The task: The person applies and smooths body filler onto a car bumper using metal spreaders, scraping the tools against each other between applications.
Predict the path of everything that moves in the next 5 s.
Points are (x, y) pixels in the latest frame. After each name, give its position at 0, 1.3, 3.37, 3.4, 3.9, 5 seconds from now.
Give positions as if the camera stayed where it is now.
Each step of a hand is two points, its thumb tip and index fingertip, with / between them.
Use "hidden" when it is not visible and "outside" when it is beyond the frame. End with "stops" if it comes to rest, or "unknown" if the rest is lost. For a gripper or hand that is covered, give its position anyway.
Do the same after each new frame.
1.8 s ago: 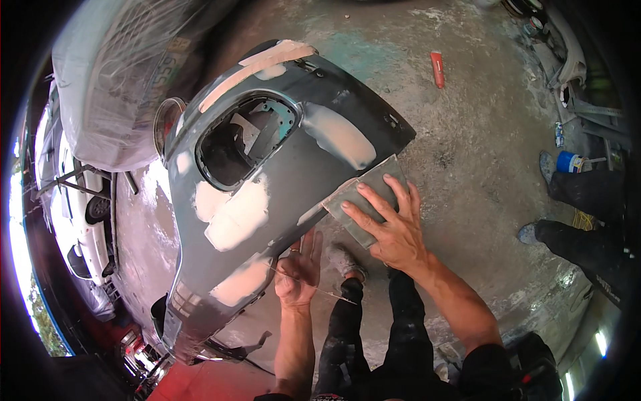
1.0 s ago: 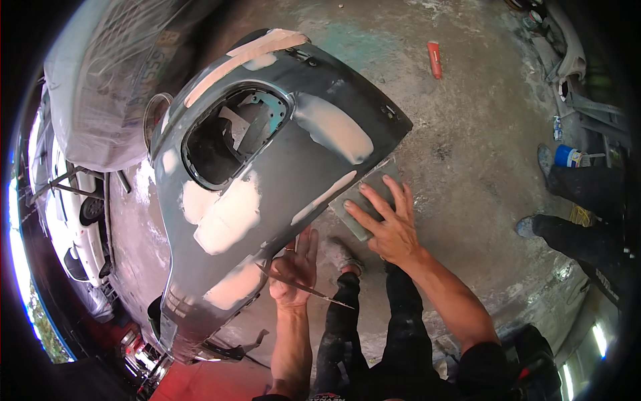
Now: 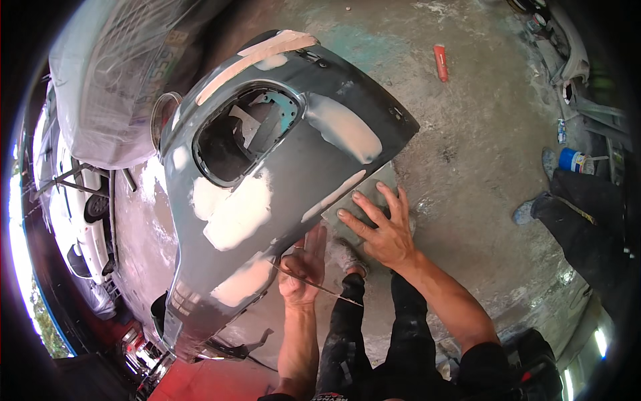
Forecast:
metal spreader smeared with filler: (363, 204) (355, 218) (364, 200) (366, 203) (373, 181) (418, 303)
shiny rectangular metal spreader: (312, 285) (313, 285) (310, 286) (311, 286) (311, 286) (398, 279)
left hand: (295, 283)/(298, 272) (300, 286)/(302, 278) (295, 284)/(300, 278) (293, 285)/(298, 278) (291, 284)/(296, 278) (407, 285)/(407, 268)
right hand: (363, 226)/(341, 213) (358, 249)/(334, 228) (371, 229)/(346, 210) (373, 233)/(348, 212) (385, 220)/(358, 187) (414, 324)/(402, 316)

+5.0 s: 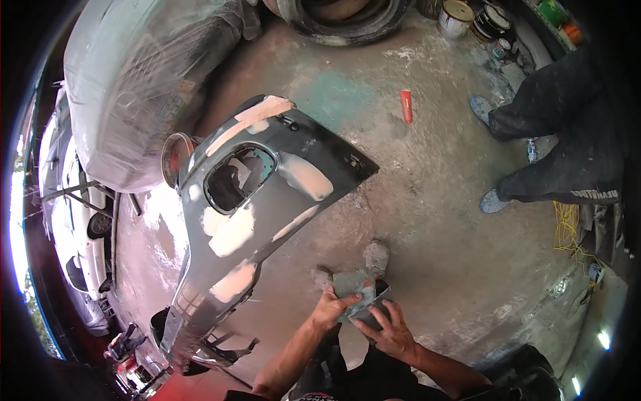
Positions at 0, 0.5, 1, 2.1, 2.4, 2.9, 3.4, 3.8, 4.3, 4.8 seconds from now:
metal spreader smeared with filler: (373, 309) (421, 262) (398, 207) (390, 173) (339, 158) (308, 177) (313, 186) (300, 173) (309, 191) (313, 176)
shiny rectangular metal spreader: (354, 288) (340, 283) (333, 229) (334, 297) (343, 281) (327, 294) (304, 281) (302, 285) stops
left hand: (361, 292)/(362, 280) (343, 285)/(347, 272) (336, 227)/(339, 213) (322, 293)/(325, 270) (338, 291)/(337, 277) (320, 298)/(318, 294) (282, 284)/(295, 290) (281, 284)/(292, 293) (281, 280)/(292, 290) (276, 280)/(289, 291)
right hand: (372, 328)/(357, 317) (417, 283)/(413, 258) (409, 222)/(394, 196) (394, 175)/(384, 167) (348, 159)/(335, 147) (333, 197)/(290, 191) (335, 209)/(294, 204) (328, 195)/(281, 192) (328, 208)/(289, 207) (337, 198)/(294, 190)

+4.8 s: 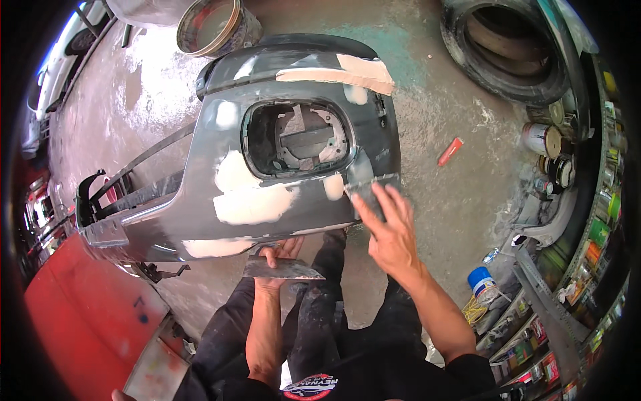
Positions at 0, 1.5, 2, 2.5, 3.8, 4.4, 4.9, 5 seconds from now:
metal spreader smeared with filler: (373, 194) (363, 179) (361, 204) (364, 176) (355, 201) (359, 187) (351, 206) (356, 208)
left hand: (262, 252)/(269, 268) (254, 255)/(266, 268) (259, 252)/(266, 267) (253, 250)/(265, 268) (244, 252)/(265, 267) (247, 255)/(270, 264) (257, 253)/(271, 267) (252, 253)/(270, 265)
right hand: (375, 228)/(350, 199) (369, 207)/(340, 182) (365, 233)/(340, 213) (367, 204)/(338, 186) (348, 224)/(333, 192) (357, 214)/(327, 189) (354, 233)/(328, 211) (358, 235)/(331, 217)

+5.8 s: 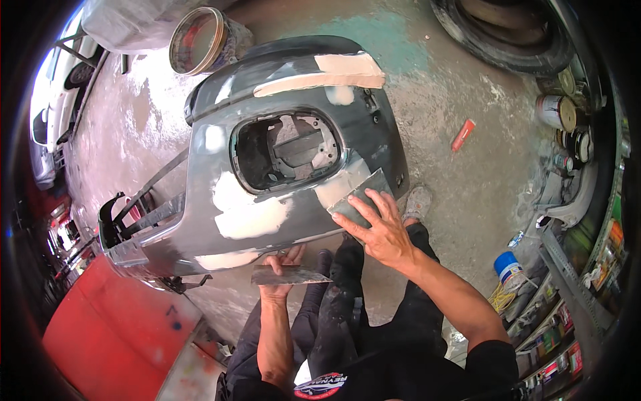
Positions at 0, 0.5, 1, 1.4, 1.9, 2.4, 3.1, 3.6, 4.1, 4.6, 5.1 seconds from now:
metal spreader smeared with filler: (360, 198) (365, 151) (389, 196) (430, 199) (391, 154) (442, 168) (558, 173) (559, 148) (553, 83) hidden hidden
shiny rectangular metal spreader: (290, 276) (286, 273) (281, 274) (315, 282) (326, 284) (314, 270) (466, 260) (521, 310) hidden hidden hidden
left hand: (258, 263)/(276, 274) (256, 264)/(270, 272) (258, 268)/(268, 270) (306, 285)/(309, 270) (311, 287)/(314, 270) (303, 277)/(305, 260) (446, 285)/(437, 256) (525, 321)/(517, 285) unknown
right hand: (366, 226)/(335, 215) (380, 185)/(359, 150) (392, 222)/(375, 197) (433, 211)/(429, 187) (399, 170)/(393, 149) (444, 172)/(437, 151) (543, 179)/(539, 168) unknown

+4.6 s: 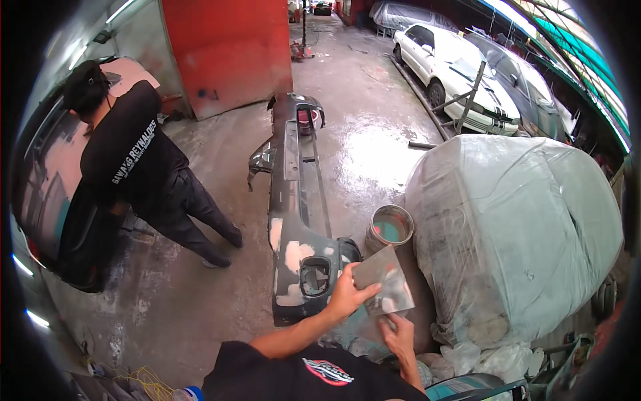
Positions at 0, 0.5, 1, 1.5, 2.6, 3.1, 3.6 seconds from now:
metal spreader smeared with filler: (386, 323) (382, 332) (410, 317) (397, 334) (434, 317) (428, 321) (417, 339)
shiny rectangular metal spreader: (383, 282) (400, 292) (431, 284) (401, 292) (387, 315) (385, 313) (411, 317)
left hand: (379, 283)/(365, 262) (389, 299)/(369, 280) (282, 269)/(337, 233) (386, 311)/(375, 280) (380, 310)/(375, 298) (393, 314)/(378, 295) (412, 321)/(403, 281)
right hand: (386, 320)/(389, 311) (393, 321)/(391, 311) (423, 310)/(422, 308) (404, 320)/(399, 315) (422, 326)/(416, 314) (419, 330)/(417, 318) (409, 343)/(406, 333)

